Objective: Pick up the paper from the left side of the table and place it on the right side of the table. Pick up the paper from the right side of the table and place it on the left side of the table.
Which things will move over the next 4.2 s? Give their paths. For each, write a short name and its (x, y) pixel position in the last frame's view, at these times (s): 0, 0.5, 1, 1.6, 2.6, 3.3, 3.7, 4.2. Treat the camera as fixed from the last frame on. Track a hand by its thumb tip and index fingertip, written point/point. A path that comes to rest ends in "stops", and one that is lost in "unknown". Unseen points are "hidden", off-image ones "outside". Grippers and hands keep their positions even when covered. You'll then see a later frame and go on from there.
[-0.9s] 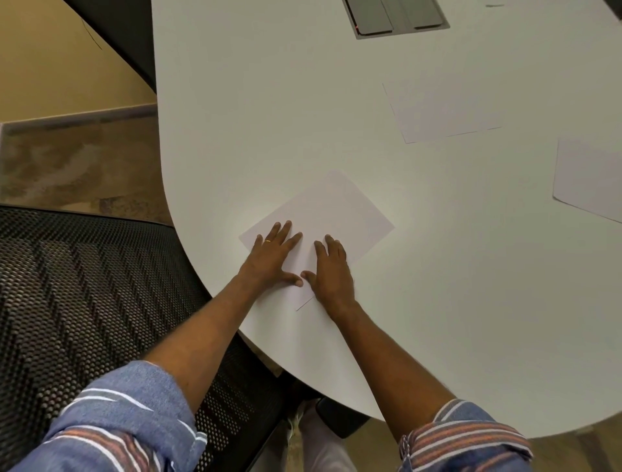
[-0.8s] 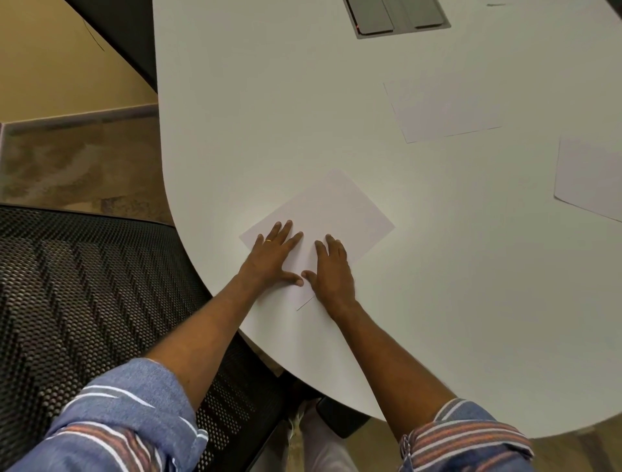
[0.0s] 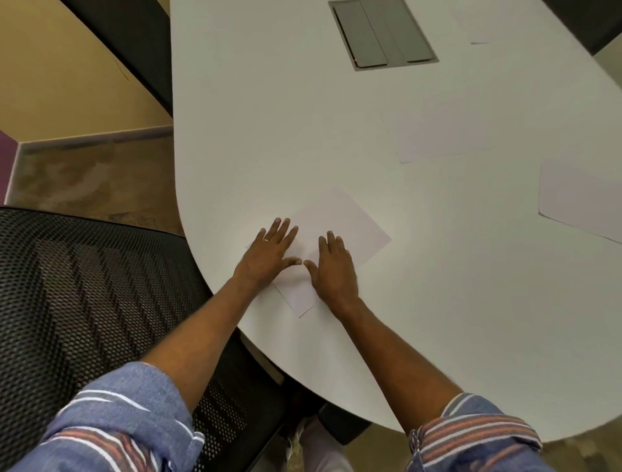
left hand: (300, 258)/(293, 224) (261, 215)/(257, 176) (115, 146)/(96, 68) outside outside outside outside outside
right hand: (308, 258)/(325, 235) (301, 226)/(325, 194) (195, 171)/(229, 112) outside outside outside outside (261, 36)/(294, 36)

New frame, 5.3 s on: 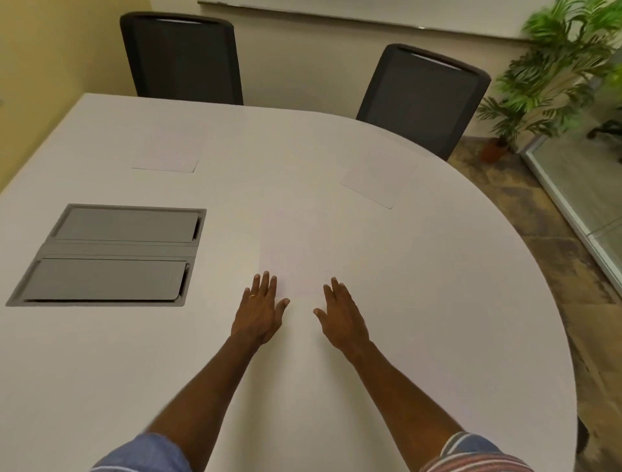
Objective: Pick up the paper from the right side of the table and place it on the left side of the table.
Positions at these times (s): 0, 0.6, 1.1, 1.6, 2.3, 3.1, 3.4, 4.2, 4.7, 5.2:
white sheet of paper: (296, 253) (297, 251) (289, 257) (275, 278) (118, 408) outside outside outside stops
left hand: (284, 297)/(270, 276) (283, 288)/(280, 273) (273, 280)/(253, 266) (253, 306)/(255, 315) (35, 465)/(35, 438) outside outside outside outside outside
right hand: (317, 307)/(329, 283) (320, 267)/(338, 266) (309, 265)/(314, 259) (302, 283)/(305, 247) (152, 458)/(155, 436) outside outside outside stops

